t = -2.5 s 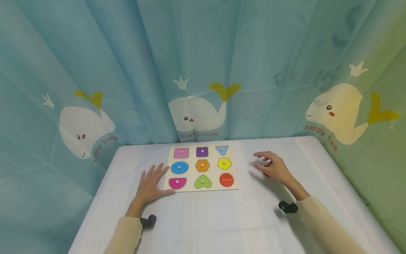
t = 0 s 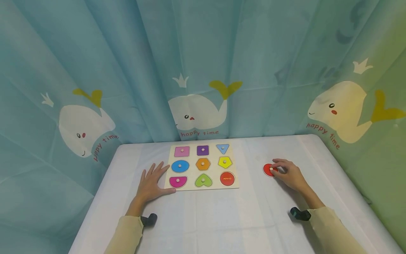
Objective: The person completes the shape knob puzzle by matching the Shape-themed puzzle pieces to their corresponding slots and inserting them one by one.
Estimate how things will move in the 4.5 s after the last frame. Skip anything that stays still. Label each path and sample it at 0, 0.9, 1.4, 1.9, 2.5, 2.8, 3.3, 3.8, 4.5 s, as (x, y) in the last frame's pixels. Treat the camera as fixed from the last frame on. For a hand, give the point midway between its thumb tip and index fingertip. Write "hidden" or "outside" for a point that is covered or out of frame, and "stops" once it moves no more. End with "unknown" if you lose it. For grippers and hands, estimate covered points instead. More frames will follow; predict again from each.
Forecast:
red circle knob puzzle piece: (271, 169) (266, 161) (256, 159) (245, 162) (234, 169) (230, 172) (228, 178) stops
right hand: (272, 170) (267, 160) (257, 159) (245, 162) (234, 170) (231, 173) (228, 179) stops

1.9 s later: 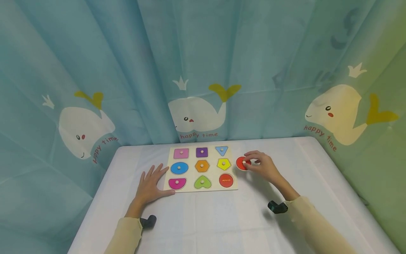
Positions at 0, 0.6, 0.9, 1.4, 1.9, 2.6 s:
red circle knob puzzle piece: (244, 163) (233, 170) (229, 174) (227, 180) stops
right hand: (244, 164) (233, 171) (230, 174) (227, 181) stops

